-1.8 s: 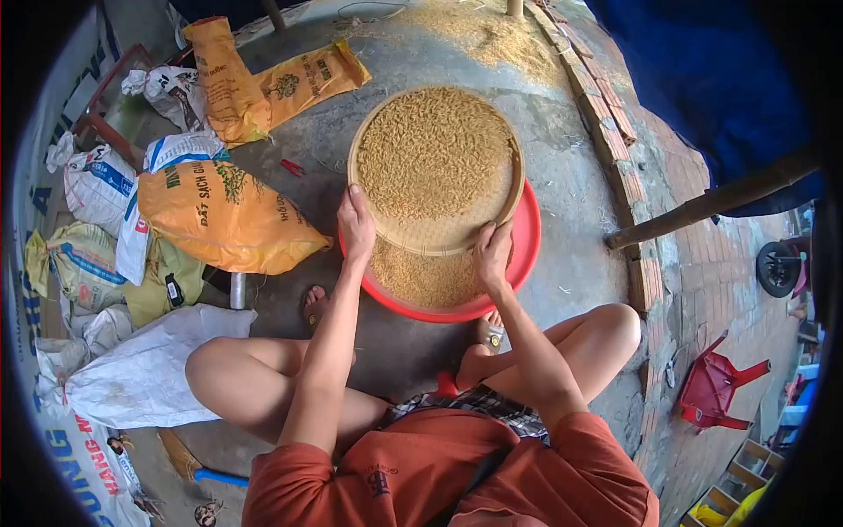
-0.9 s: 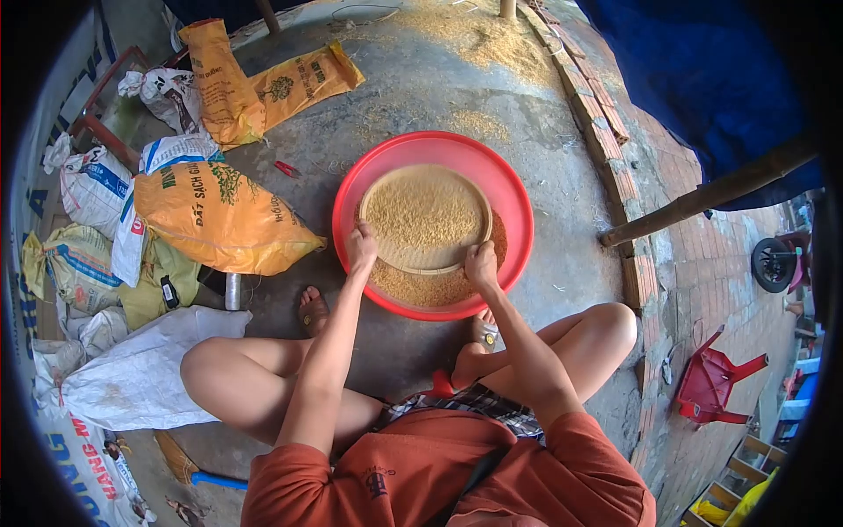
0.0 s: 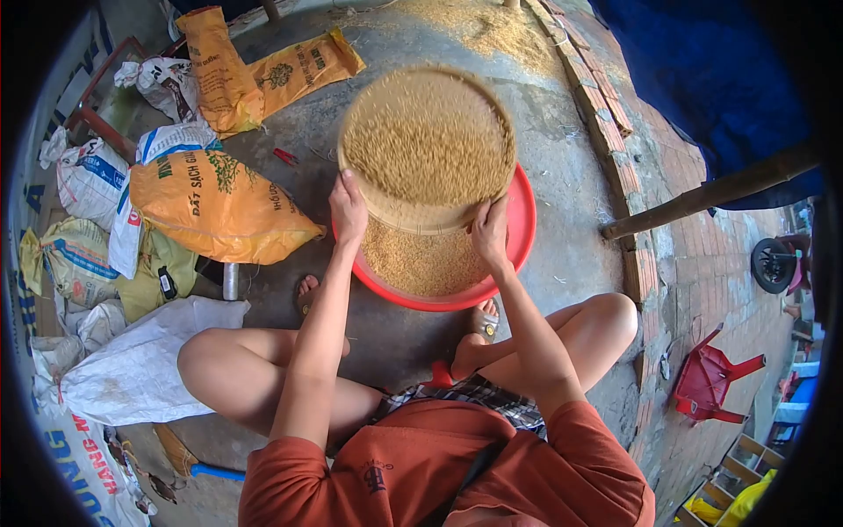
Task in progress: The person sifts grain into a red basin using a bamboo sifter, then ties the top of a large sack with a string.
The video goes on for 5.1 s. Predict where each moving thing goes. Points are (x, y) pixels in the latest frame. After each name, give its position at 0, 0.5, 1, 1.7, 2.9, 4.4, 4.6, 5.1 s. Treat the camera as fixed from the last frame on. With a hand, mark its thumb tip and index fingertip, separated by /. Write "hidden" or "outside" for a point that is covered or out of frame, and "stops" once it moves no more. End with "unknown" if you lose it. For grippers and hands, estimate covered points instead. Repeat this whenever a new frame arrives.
round bamboo sifter: (427, 152) (430, 149) (408, 190) (429, 148) (429, 157) (428, 182) (430, 154) (430, 156)
left hand: (348, 174)/(354, 173) (347, 169)/(355, 170) (339, 195)/(354, 212) (347, 173)/(353, 172) (348, 179)/(354, 177) (359, 189)/(364, 195) (352, 178)/(358, 179) (349, 174)/(356, 176)
right hand: (488, 201)/(494, 200) (489, 198)/(493, 202) (461, 213)/(463, 216) (489, 201)/(498, 198) (483, 208)/(492, 209) (482, 218)/(489, 221) (491, 206)/(497, 203) (485, 208)/(494, 208)

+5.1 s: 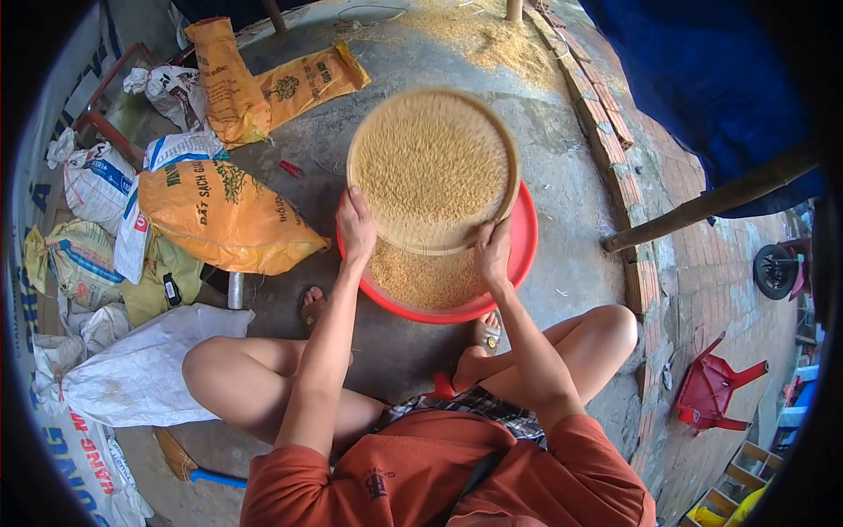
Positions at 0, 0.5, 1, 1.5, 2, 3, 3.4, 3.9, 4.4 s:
round bamboo sifter: (433, 171) (428, 193) (421, 220) (431, 203) (431, 223) (431, 213) (432, 173) (430, 200) (427, 222)
left hand: (354, 188)/(361, 190) (363, 206)/(366, 215) (355, 225)/(367, 243) (367, 209)/(366, 210) (373, 225)/(376, 237) (369, 217)/(371, 220) (356, 189)/(362, 192) (363, 209)/(367, 214) (365, 220)/(371, 236)
right hand: (487, 222)/(496, 222) (481, 232)/(489, 235) (461, 242)/(469, 248) (479, 238)/(488, 241) (479, 249)/(485, 254) (479, 241)/(488, 242) (488, 223)/(497, 222) (480, 238)/(488, 241) (474, 246)/(480, 253)

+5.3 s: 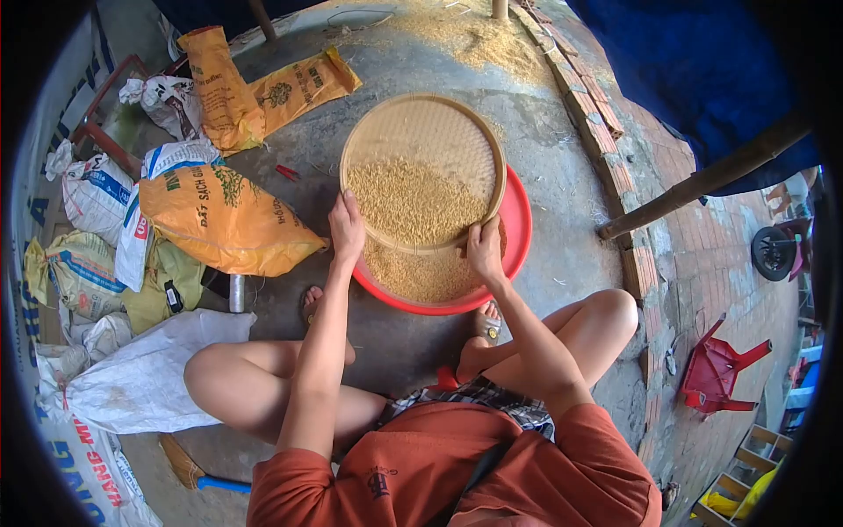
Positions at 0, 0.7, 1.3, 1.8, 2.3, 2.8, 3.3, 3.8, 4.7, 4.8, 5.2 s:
round bamboo sifter: (423, 174) (418, 234) (419, 230) (419, 208) (417, 194) (436, 212) (443, 223) (448, 231) (441, 222) (443, 224) (456, 233)
left hand: (350, 192)/(355, 192) (358, 220)/(361, 237) (358, 223)/(362, 236) (357, 212)/(357, 216) (359, 206)/(363, 209) (377, 213)/(378, 222) (387, 218)/(386, 228) (392, 223)/(390, 232) (382, 218)/(382, 228) (384, 218)/(382, 228) (398, 220)/(396, 233)
right hand: (478, 221)/(481, 222) (461, 253)/(454, 268) (457, 258)/(449, 275) (459, 252)/(464, 252) (485, 217)/(493, 214) (439, 258)/(424, 246) (472, 235)/(460, 215) (464, 236)/(457, 215) (470, 234)/(459, 223) (474, 230)/(468, 214) (432, 257)/(418, 235)

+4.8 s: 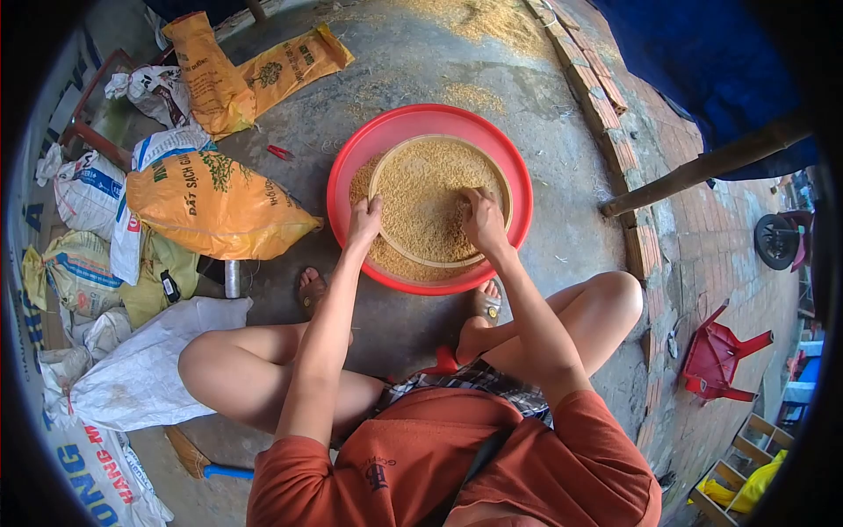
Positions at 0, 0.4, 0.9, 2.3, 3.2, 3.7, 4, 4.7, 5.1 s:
round bamboo sifter: (440, 200) (454, 210) (452, 210) (456, 217) (406, 172) (414, 162) (413, 178) (422, 183) (425, 185)
left hand: (378, 195)/(377, 206) (392, 198)/(391, 211) (393, 199)/(394, 217) (397, 201)/(396, 216) (341, 187)/(349, 188) (347, 179)/(348, 177) (347, 187)/(351, 194) (362, 183)/(369, 192) (367, 188)/(372, 198)
right hand: (472, 207)/(466, 190) (428, 236)/(413, 214) (448, 221)/(442, 200) (456, 215)/(445, 196) (468, 186)/(464, 179) (475, 201)/(475, 198) (474, 204)/(474, 205) (483, 195)/(479, 203) (485, 197)/(483, 204)

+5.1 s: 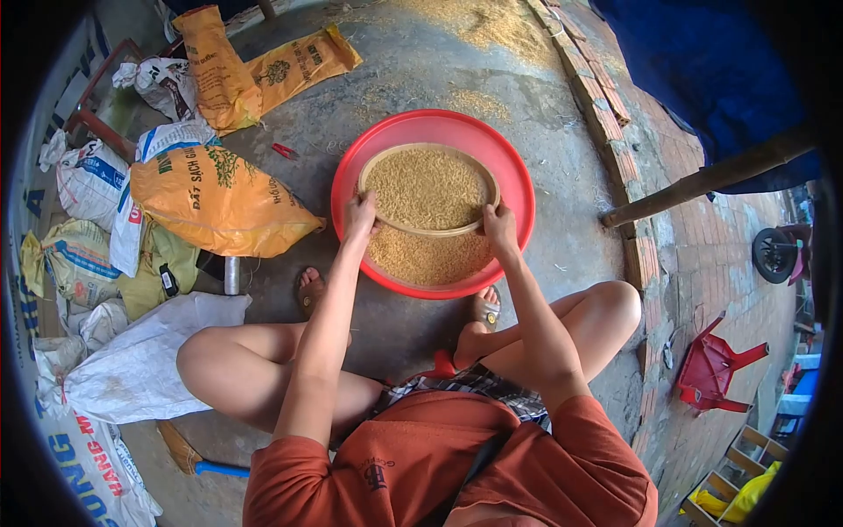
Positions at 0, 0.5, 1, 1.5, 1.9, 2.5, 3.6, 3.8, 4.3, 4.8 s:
round bamboo sifter: (429, 190) (422, 183) (421, 193) (422, 191) (425, 195) (430, 195) (431, 151) (428, 206) (429, 184) (418, 198)
left hand: (373, 190)/(377, 200) (361, 190)/(360, 197) (361, 199)/(362, 205) (359, 192)/(363, 207) (360, 194)/(363, 202) (366, 196)/(363, 201) (345, 163)/(352, 165) (362, 201)/(363, 206) (360, 186)/(361, 193) (351, 185)/(353, 195)
right hand: (489, 203)/(486, 210) (476, 215)/(484, 214) (473, 217)/(480, 222) (477, 217)/(485, 221) (488, 207)/(492, 216) (492, 206)/(496, 213) (504, 187)/(506, 192) (490, 213)/(494, 218) (493, 201)/(496, 203) (478, 219)/(479, 226)

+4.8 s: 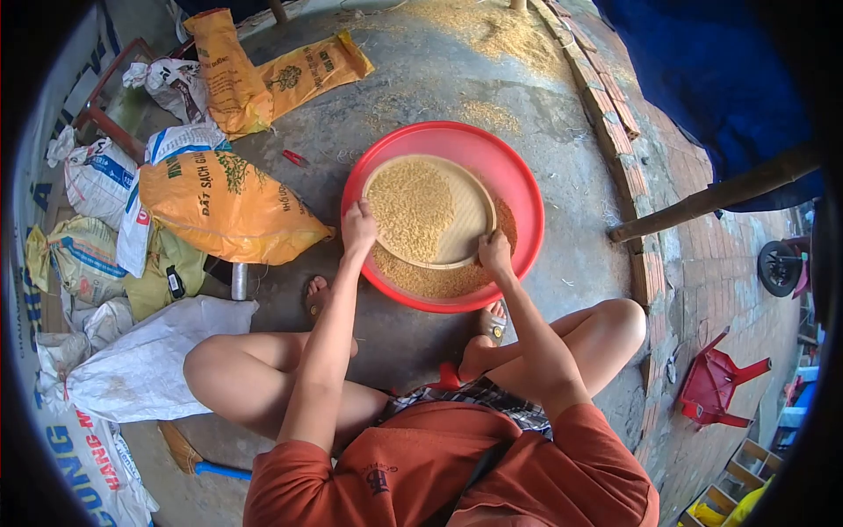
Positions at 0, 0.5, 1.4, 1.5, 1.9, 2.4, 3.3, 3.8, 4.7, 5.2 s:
round bamboo sifter: (428, 212) (433, 196) (435, 193) (438, 166) (434, 214) (438, 218) (440, 162) (435, 184) (434, 216) (435, 180)
left hand: (362, 198)/(363, 207) (361, 200)/(366, 206) (360, 194)/(364, 201) (353, 177)/(360, 184) (366, 210)/(367, 220) (372, 212)/(373, 219) (355, 180)/(361, 180) (360, 188)/(363, 196) (370, 212)/(371, 217) (360, 185)/(365, 192)
right hand: (487, 234)/(488, 241) (496, 219)/(502, 217) (498, 219)/(504, 217) (507, 208)/(513, 204) (493, 229)/(500, 230) (496, 235)/(503, 234) (504, 208)/(513, 206) (497, 214)/(506, 213) (494, 230)/(500, 230) (499, 212)/(508, 207)

